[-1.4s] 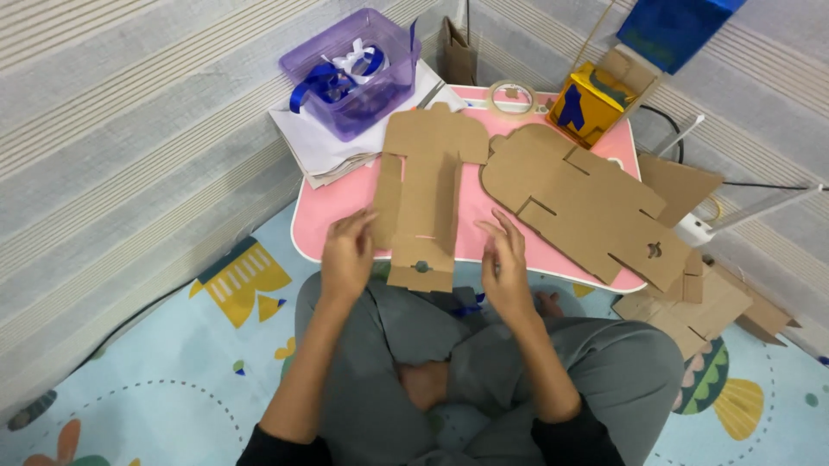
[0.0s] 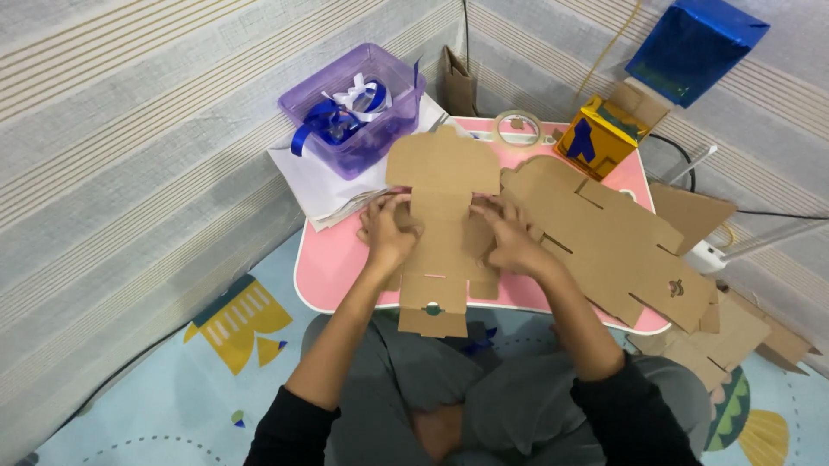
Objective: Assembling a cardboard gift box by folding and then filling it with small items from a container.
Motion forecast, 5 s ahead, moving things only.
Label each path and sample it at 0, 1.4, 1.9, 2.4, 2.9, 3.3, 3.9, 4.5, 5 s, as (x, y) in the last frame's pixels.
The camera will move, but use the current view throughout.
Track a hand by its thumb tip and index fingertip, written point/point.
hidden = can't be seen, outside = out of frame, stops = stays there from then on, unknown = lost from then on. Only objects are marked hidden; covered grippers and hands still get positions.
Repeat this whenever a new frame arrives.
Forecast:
brown cardboard folding gift box: (443, 228) (446, 278) (442, 282) (432, 276) (429, 271) (424, 266) stops
left hand: (420, 229)/(410, 199) (392, 258)/(424, 251) (378, 257)/(416, 237) (452, 313)/(452, 244) (437, 303)/(437, 219) (425, 246)/(421, 222) (420, 223)/(413, 213) (420, 219)/(415, 195) (437, 227)/(430, 205)
right hand: (481, 264)/(473, 207) (491, 273)/(488, 229) (479, 276)/(482, 240) (490, 281)/(479, 244) (482, 270)/(476, 243) (477, 266)/(476, 247) (475, 262)/(471, 244) stops

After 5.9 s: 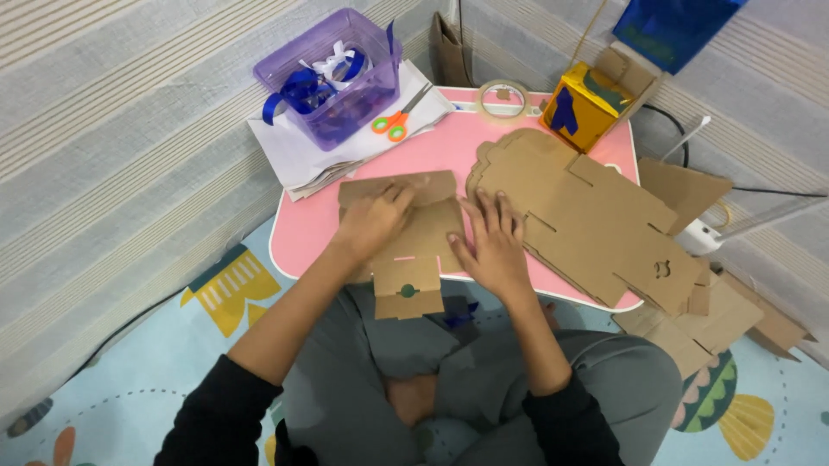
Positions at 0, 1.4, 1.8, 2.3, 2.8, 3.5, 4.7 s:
brown cardboard folding gift box: (403, 238) (402, 224) (401, 222) (401, 224) (401, 214) (402, 218) (404, 225)
left hand: (406, 210)/(412, 189) (410, 150)/(408, 129) (352, 154)/(362, 122) (365, 157)/(366, 138) (385, 148)/(377, 144) (405, 147)/(381, 140) (369, 183)/(361, 167)
right hand: (449, 238)/(459, 198) (450, 234)/(460, 207) (450, 234)/(461, 209) (450, 237)/(464, 212) (448, 235)/(465, 212) (450, 235)/(463, 211) (458, 243)/(447, 232)

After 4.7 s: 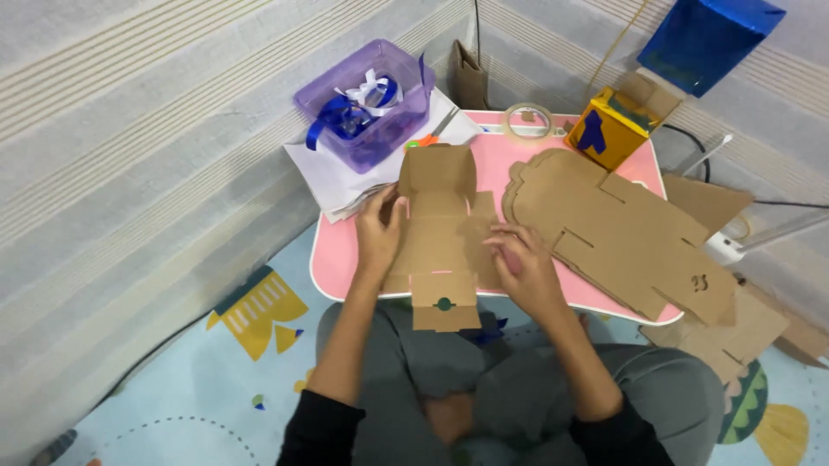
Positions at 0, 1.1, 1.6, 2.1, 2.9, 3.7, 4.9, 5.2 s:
brown cardboard folding gift box: (440, 239) (452, 236) (453, 234) (453, 239) (459, 244) (461, 231) stops
left hand: (405, 199)/(397, 184) (420, 239)/(424, 225) (430, 240)/(421, 215) (420, 260)/(394, 243) (419, 257)/(431, 229) (438, 284)/(429, 201) (430, 283)/(430, 207) (433, 285)/(433, 208)
right hand: (493, 256)/(483, 245) (473, 176)/(474, 163) (473, 171)/(482, 138) (498, 261)/(514, 253) (494, 264)/(487, 239) (490, 292)/(489, 192) (514, 300)/(498, 201) (505, 311)/(503, 207)

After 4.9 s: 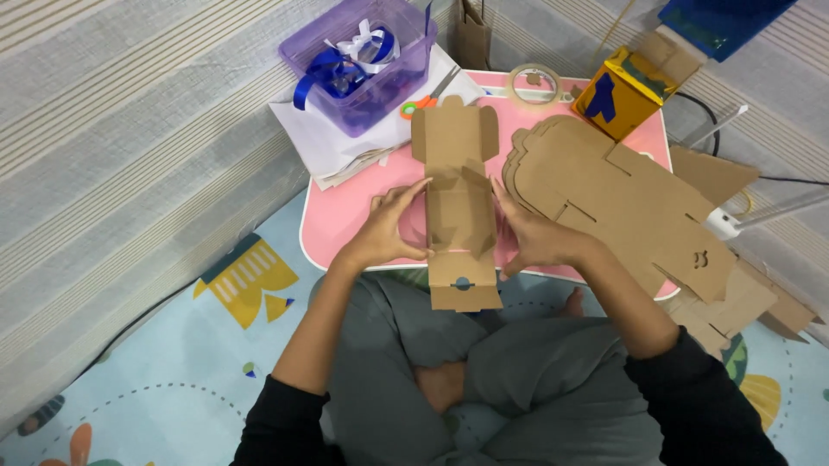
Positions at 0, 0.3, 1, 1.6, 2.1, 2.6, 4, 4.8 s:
brown cardboard folding gift box: (459, 210) (463, 208) (464, 195) (465, 188) stops
left hand: (424, 262)/(425, 181) (426, 263)/(429, 182) (422, 262)/(436, 185) (430, 264)/(433, 184) (430, 264)/(431, 186) (434, 268)/(430, 183) (457, 262)/(440, 171) (448, 253)/(442, 244)
right hand: (509, 281)/(497, 177) (501, 292)/(503, 184) (497, 270)/(500, 194) (478, 267)/(480, 209) (471, 255)/(467, 225) (471, 259)/(475, 246) (478, 252)/(479, 243) (473, 257)/(485, 251)

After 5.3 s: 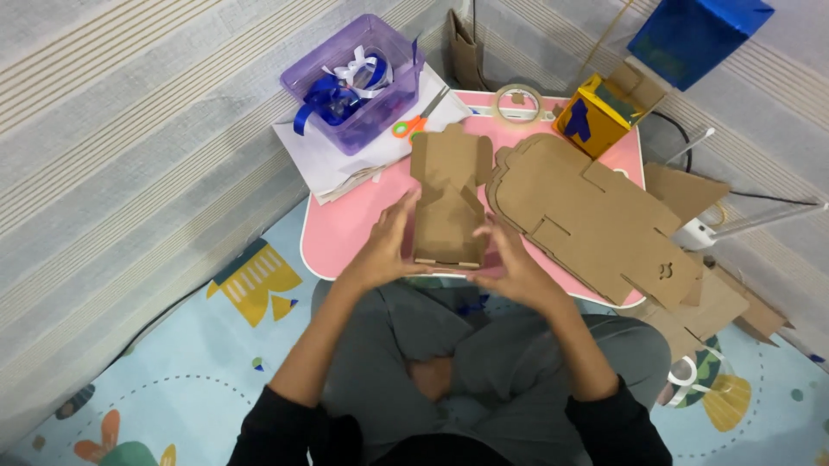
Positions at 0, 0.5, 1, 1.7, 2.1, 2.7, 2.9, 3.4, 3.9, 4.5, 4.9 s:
left hand: (434, 276)/(420, 190) (424, 276)/(421, 195) (418, 274)/(423, 199) (423, 275)/(423, 199) (457, 276)/(455, 253) (452, 268)/(455, 267) (453, 264)/(457, 267) (450, 278)/(464, 254) (416, 275)/(432, 190) (415, 276)/(433, 200) (421, 271)/(435, 195)
right hand: (468, 283)/(473, 230) (475, 275)/(473, 190) (479, 275)/(478, 197) (477, 279)/(477, 205) (476, 282)/(476, 206) (475, 287)/(478, 206) (475, 286)/(476, 205) stops

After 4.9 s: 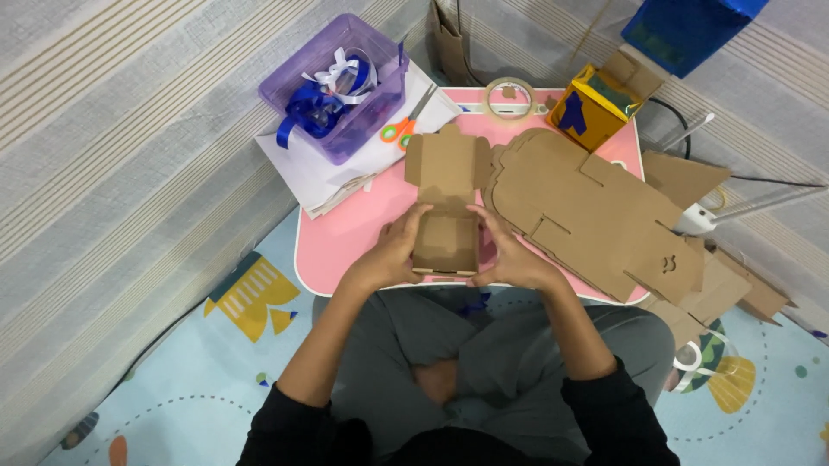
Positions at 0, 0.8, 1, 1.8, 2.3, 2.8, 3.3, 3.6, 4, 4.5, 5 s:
brown cardboard folding gift box: (447, 208) (449, 216) (446, 227) (455, 229) (458, 244) (465, 244) (463, 259) (466, 248) (461, 254) (464, 257) (455, 253)
left hand: (421, 281)/(430, 203) (431, 280)/(413, 204) (433, 280)/(410, 206) (448, 298)/(417, 211) (444, 315)/(413, 225) (454, 324)/(426, 223) (448, 325)/(424, 234) (443, 333)/(424, 239) (443, 340)/(424, 240) (456, 332)/(404, 225) (442, 325)/(437, 232)
right hand: (473, 287)/(469, 208) (462, 280)/(480, 206) (471, 280)/(486, 214) (477, 288)/(488, 222) (515, 290)/(523, 218) (510, 249)/(516, 216) (496, 267)/(515, 217) (533, 215)/(534, 211) (507, 216)/(493, 189) (469, 246)/(478, 221) (463, 236)/(464, 228)

